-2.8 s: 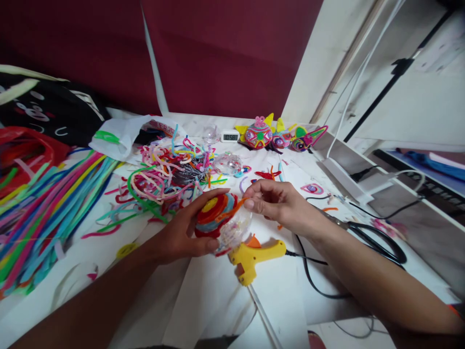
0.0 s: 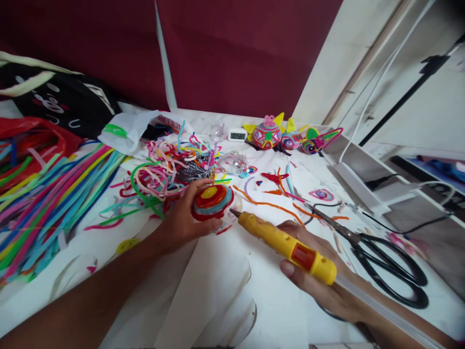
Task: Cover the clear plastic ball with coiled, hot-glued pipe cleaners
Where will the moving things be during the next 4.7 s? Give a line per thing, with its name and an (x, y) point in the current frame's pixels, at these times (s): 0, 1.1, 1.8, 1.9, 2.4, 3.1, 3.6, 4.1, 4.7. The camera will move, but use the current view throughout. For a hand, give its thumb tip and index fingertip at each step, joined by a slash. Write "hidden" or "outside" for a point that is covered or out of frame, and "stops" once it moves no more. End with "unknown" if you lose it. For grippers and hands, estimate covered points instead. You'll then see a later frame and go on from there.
yellow hot glue gun: (286, 246) (280, 250) (279, 249) (280, 249) (285, 240) (284, 243) (288, 235) (289, 234) (286, 229)
right hand: (280, 265)/(272, 247) (278, 265)/(277, 257) (278, 266)/(277, 261) (279, 264)/(278, 260) (281, 258)/(283, 253) (281, 261)/(282, 257) (284, 251)/(287, 251) (286, 253)/(289, 253) (282, 245)/(283, 239)

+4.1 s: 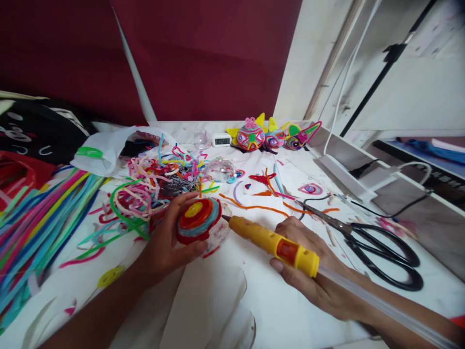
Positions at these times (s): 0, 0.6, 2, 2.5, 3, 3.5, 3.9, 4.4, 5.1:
clear plastic ball with coiled pipe cleaners: (202, 223) (199, 221) (187, 207) (193, 216) (195, 219) (196, 222) (198, 222) stops
orange pipe cleaner: (257, 207) (257, 207) (259, 196) (215, 216) (215, 223) (215, 226) (216, 227) (215, 229) (215, 232)
yellow hot glue gun: (274, 243) (271, 237) (241, 267) stops
left hand: (210, 241)/(197, 195) (203, 233)/(191, 192) (195, 216)/(182, 190) (202, 227)/(192, 196) (205, 233)/(196, 198) (207, 236)/(198, 199) (207, 235)/(200, 198) (209, 237)/(203, 201) (213, 236)/(204, 203)
right hand: (275, 262)/(278, 262) (271, 253)/(272, 246) (230, 177)/(229, 179) (220, 215)/(216, 218) (218, 223)/(219, 224) (218, 223)/(221, 229) (225, 221)/(221, 230) (221, 225)/(221, 233) (224, 227)/(226, 238)

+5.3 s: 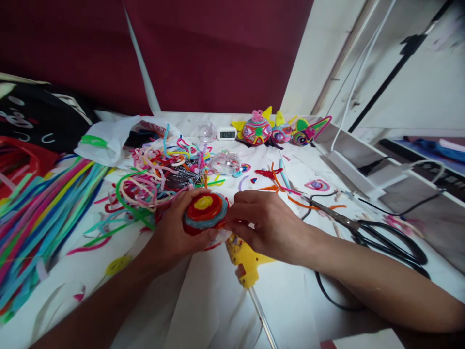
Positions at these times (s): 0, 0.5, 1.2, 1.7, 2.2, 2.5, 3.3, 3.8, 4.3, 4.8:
clear plastic ball with coiled pipe cleaners: (206, 217) (202, 216) (204, 220) (204, 222) (204, 220) (212, 207) (270, 145) (268, 137) (279, 139) (275, 143)
orange pipe cleaner: (222, 225) (242, 213) (246, 208) (248, 204) (295, 193) (304, 190) (337, 178) (337, 173) (325, 173) (352, 184)
left hand: (219, 226)/(211, 195) (211, 227)/(206, 191) (208, 234)/(207, 192) (206, 238)/(210, 193) (201, 236)/(206, 191) (212, 225)/(216, 173) (271, 152)/(260, 98) (268, 141)/(245, 98) (280, 145)/(251, 90) (277, 152)/(253, 94)
right hand: (230, 221)/(228, 231) (227, 224)/(230, 224) (225, 222)/(229, 221) (222, 226)/(232, 213) (219, 231)/(231, 200) (231, 218)/(231, 187) (301, 146)/(277, 137) (300, 133)/(284, 131) (306, 146)/(293, 124) (302, 154)/(291, 130)

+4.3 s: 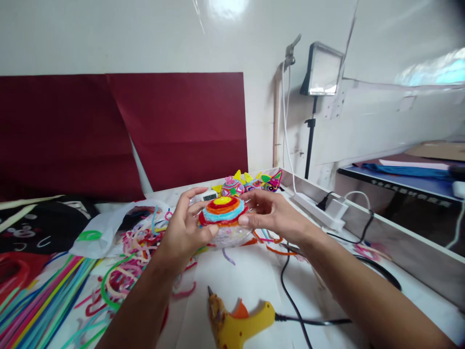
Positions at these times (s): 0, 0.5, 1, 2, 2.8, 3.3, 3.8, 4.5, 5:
clear plastic ball with coiled pipe cleaners: (225, 219) (224, 222) (225, 221) (223, 223) (225, 226) (224, 222) (226, 224) (226, 238) (225, 244)
orange pipe cleaner: (259, 236) (275, 241) (277, 240) (274, 241) (291, 244) (281, 237) (273, 229) (270, 232) (265, 232)
left hand: (222, 227)/(206, 190) (222, 231)/(208, 192) (220, 225)/(213, 198) (220, 229)/(216, 204) (217, 234)/(218, 204) (218, 228)/(217, 202) (222, 230)/(222, 203) (223, 247)/(233, 214) (225, 253)/(240, 224)
right hand: (234, 226)/(238, 202) (234, 231)/(238, 206) (233, 224)/(239, 206) (232, 228)/(238, 209) (239, 228)/(236, 212) (238, 224)/(237, 207) (237, 220)/(238, 211) (236, 227)/(234, 219) (236, 229)/(235, 224)

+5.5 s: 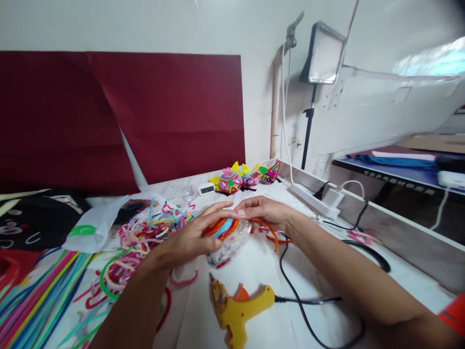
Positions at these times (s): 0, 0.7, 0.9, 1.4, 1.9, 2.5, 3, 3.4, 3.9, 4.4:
clear plastic ball with coiled pipe cleaners: (227, 237) (216, 222) (200, 208) (191, 199) (192, 198) (193, 200) (198, 197) stops
orange pipe cleaner: (262, 222) (232, 200) (203, 190) (200, 167) (203, 164) (193, 166) (196, 159) (200, 163) stops
yellow hot glue gun: (235, 312) (235, 312) (235, 312) (232, 304) (230, 304) (255, 235) (244, 228) (244, 226) (242, 224) (243, 218)
left hand: (224, 244)/(241, 220) (212, 225)/(224, 204) (199, 206)/(204, 188) (185, 194)/(185, 180) (185, 194)/(185, 179) (189, 195)/(185, 180) (196, 194)/(193, 178) (201, 198)/(196, 178) (205, 201)/(197, 179) (208, 202)/(200, 179)
right hand: (235, 218)/(235, 216) (240, 195)/(247, 198) (256, 241)/(247, 233) (255, 311)/(246, 296) (245, 309)/(236, 288) (258, 255)/(253, 248) (242, 243)/(241, 243) (243, 246)/(240, 240) (244, 243)/(244, 240) (249, 239)/(252, 238)

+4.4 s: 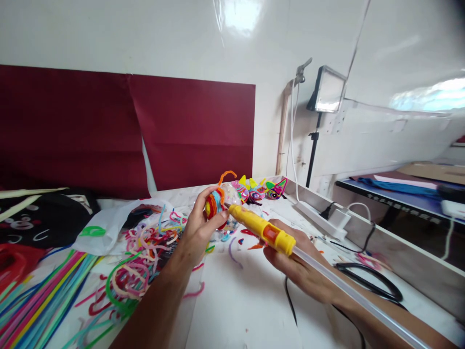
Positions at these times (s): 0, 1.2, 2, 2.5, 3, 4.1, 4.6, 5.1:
orange pipe cleaner: (223, 175) (224, 175) (226, 176) (227, 176) (228, 177) (227, 177) (223, 181) (212, 180)
yellow hot glue gun: (262, 229) (264, 231) (265, 231) (266, 234) (268, 232) (272, 235) (284, 255) (253, 303)
right hand: (266, 250)/(268, 249) (269, 250)/(275, 254) (270, 250)/(275, 253) (272, 256)/(279, 257) (273, 249)/(279, 255) (274, 253)/(279, 257) (279, 268)/(267, 252) (267, 315)/(252, 296)

